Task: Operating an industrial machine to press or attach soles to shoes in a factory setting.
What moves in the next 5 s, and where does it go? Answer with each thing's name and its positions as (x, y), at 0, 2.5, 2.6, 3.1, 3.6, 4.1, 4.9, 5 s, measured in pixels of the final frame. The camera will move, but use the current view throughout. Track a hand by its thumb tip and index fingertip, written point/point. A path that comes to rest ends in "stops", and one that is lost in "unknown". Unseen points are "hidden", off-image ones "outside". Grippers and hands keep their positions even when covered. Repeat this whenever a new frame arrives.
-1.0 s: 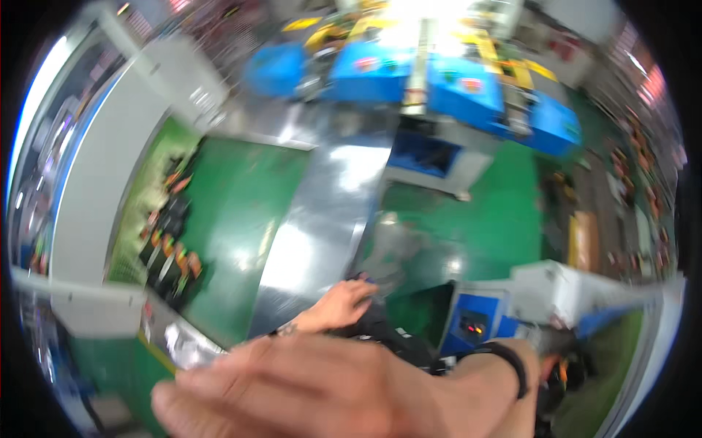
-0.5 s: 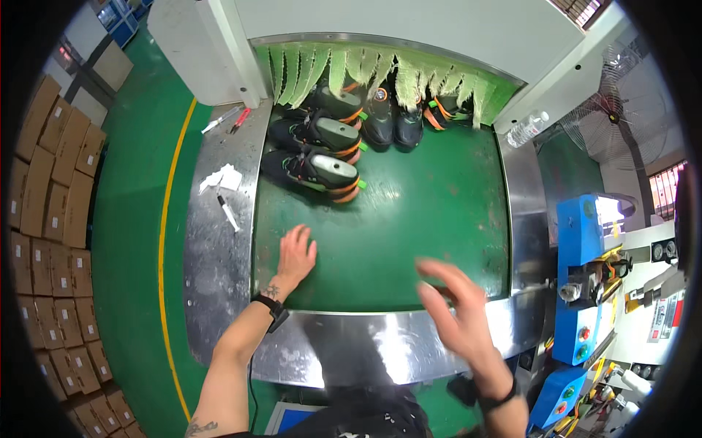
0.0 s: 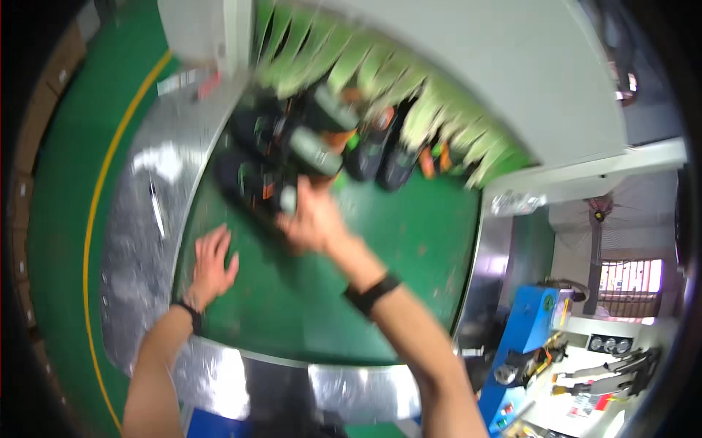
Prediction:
black sneaker with green and orange trim: (263, 195) outside outside outside stops
black sneaker with green and orange trim: hidden (389, 416) (387, 416) (417, 408) (414, 395) (369, 375) (388, 387) (388, 387)
black sneaker with green and orange trim: (457, 182) (457, 182) (457, 182) (457, 182) (457, 182) (457, 182) (453, 164) (432, 169)
left hand: (235, 258)/(228, 234) outside/(349, 437) outside/(351, 433) (413, 421)/(409, 408) (397, 418)/(397, 399) (366, 404)/(358, 384) (296, 265)/(297, 240) (277, 266)/(275, 242)
right hand: (283, 214)/(303, 176) outside outside outside outside/(489, 434) outside/(424, 432) (477, 160)/(465, 166) (461, 165)/(456, 171)

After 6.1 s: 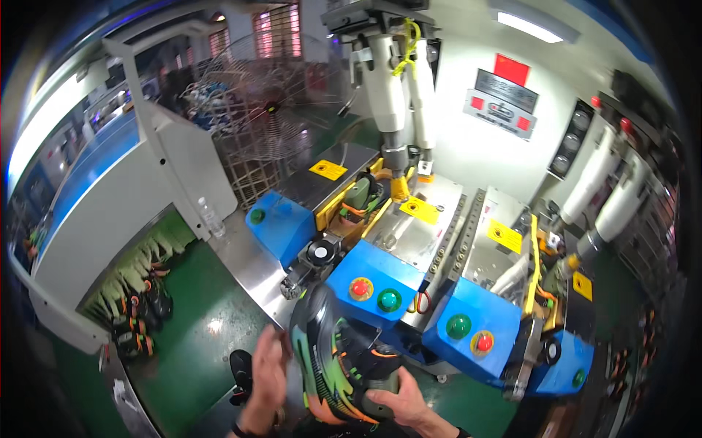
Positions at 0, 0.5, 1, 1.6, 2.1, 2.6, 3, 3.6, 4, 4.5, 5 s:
black sneaker with green and orange trim: (240, 376) (240, 376) (240, 376) (240, 376) (240, 376) (240, 376) (240, 376) (259, 398) (256, 404) outside hidden
black sneaker with green and orange trim: (362, 197) (358, 202) (246, 238) (260, 341) (300, 355) (297, 335) (292, 400) (225, 416) (225, 413) outside hidden
black sneaker with green and orange trim: (335, 361) (372, 245) (334, 199) (359, 201) (369, 202) (352, 191) stops
left hand: (276, 347)/(279, 330) (363, 203)/(366, 191) (205, 278)/(209, 265) (233, 369)/(238, 369) (298, 380)/(290, 358) (300, 367)/(290, 345) (282, 419)/(273, 398) outside/(227, 427) (235, 437)/(223, 418) outside unknown
right hand: (368, 398)/(374, 372) (397, 333)/(414, 312) (373, 218)/(368, 219) (369, 198)/(386, 194) (368, 201)/(385, 198) (381, 328)/(396, 292) (381, 392)/(385, 372) (286, 421)/(295, 393) (272, 420)/(282, 405) unknown

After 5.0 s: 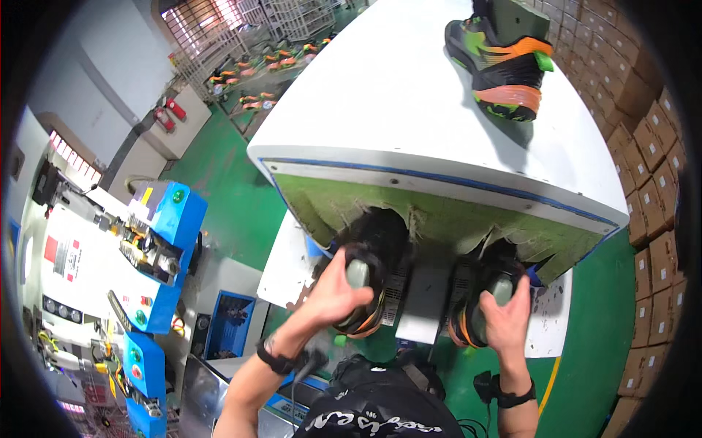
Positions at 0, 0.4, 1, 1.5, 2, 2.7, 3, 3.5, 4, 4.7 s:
black sneaker with green and orange trim: (126, 221) (126, 221) (126, 221) (126, 221) (126, 221) (126, 221) (134, 226) (108, 253) (204, 363) (206, 366)
black sneaker with green and orange trim: (488, 293) (380, 315) hidden hidden hidden hidden hidden hidden hidden hidden
black sneaker with green and orange trim: (367, 268) (307, 272) hidden hidden hidden hidden hidden hidden hidden hidden
black sneaker with green and orange trim: outside outside outside outside outside (165, 213) (182, 197) (158, 208) (145, 228) (119, 237)
left hand: (364, 295)/(354, 249) (319, 345)/(299, 310) outside outside outside (138, 253)/(139, 262) (141, 224)/(138, 230) (119, 282)/(123, 282) (226, 375)/(224, 374) (219, 413)/(220, 407)
right hand: (489, 296)/(506, 268) (321, 344)/(318, 323) outside outside outside (167, 209)/(167, 208) (183, 187)/(189, 177) (158, 192)/(160, 193) (136, 227)/(139, 224) (135, 310)/(122, 294)

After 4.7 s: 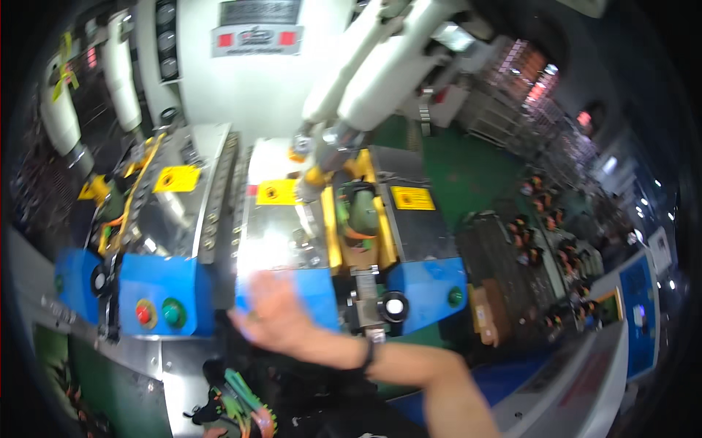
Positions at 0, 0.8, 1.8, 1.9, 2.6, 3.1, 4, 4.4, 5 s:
black sneaker with green and orange trim: (236, 403) outside (166, 430) stops
black sneaker with green and orange trim: (110, 214) (110, 214) (110, 214) (110, 214) (110, 214) (110, 214) (81, 270) (129, 399) (180, 399)
black sneaker with green and orange trim: hidden hidden (68, 388) (70, 391) hidden (166, 407) (115, 256) (131, 203) (152, 199)
left hand: outside/(196, 424) outside outside outside unknown
right hand: (251, 307)/(261, 265) (249, 434)/(238, 423) (69, 364)/(60, 359) (72, 366)/(63, 363) outside (213, 428)/(204, 400) (127, 278)/(136, 267) (138, 188)/(148, 183) (160, 196)/(164, 190)

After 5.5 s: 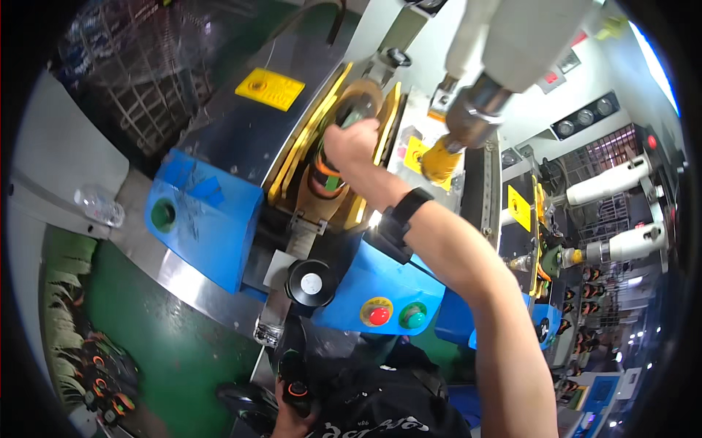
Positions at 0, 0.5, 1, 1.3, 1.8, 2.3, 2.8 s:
black sneaker with green and orange trim: (247, 407) (247, 407) (247, 407) (247, 407) (247, 407) (247, 407) (269, 431)
black sneaker with green and orange trim: (293, 367) (298, 376) (298, 376) (290, 371) (295, 369) outside outside
left hand: (312, 405)/(280, 377) (276, 325)/(254, 308) (275, 320)/(251, 301) (304, 392)/(255, 360) (305, 386)/(281, 362) outside outside
right hand: (335, 133)/(364, 130) (250, 282)/(252, 232) (258, 279)/(255, 231) (400, 342)/(416, 307) (395, 395)/(389, 372) (371, 423)/(360, 390) outside/(283, 428)

